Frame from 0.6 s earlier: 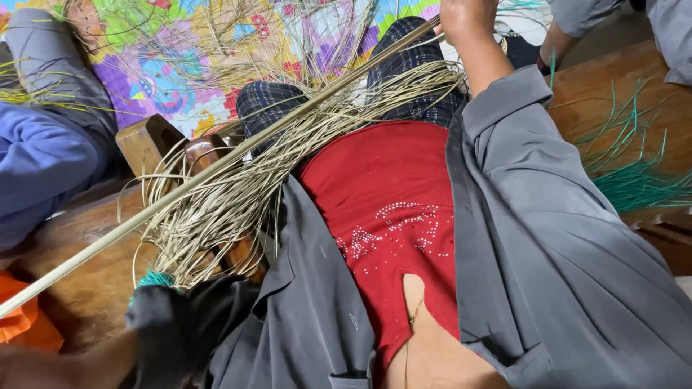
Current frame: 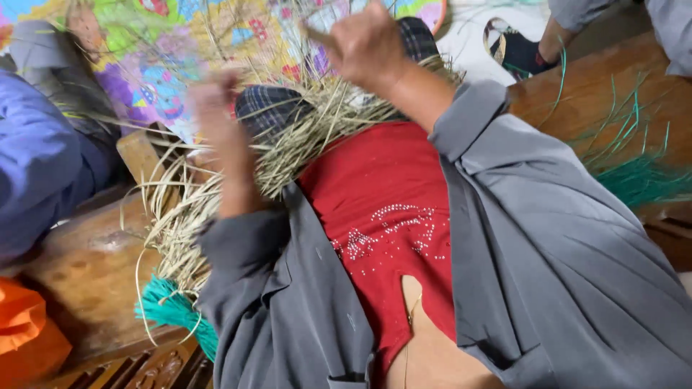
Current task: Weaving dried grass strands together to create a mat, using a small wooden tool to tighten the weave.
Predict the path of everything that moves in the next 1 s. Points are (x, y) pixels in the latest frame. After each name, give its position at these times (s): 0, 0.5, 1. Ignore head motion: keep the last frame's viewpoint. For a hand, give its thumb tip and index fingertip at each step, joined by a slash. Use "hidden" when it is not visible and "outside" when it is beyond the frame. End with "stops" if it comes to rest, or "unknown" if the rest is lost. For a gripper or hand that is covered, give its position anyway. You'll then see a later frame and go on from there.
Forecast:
small flat wooden tool: (317, 37) (298, 57) (303, 51)
small bunch of long dried grass strands: (189, 162) (230, 142) (240, 142)
left hand: (198, 91)/(223, 85) (313, 74)/(317, 86) (336, 84)/(340, 71)
right hand: (323, 33)/(344, 43) (300, 65)/(322, 61) (308, 64)/(325, 62)

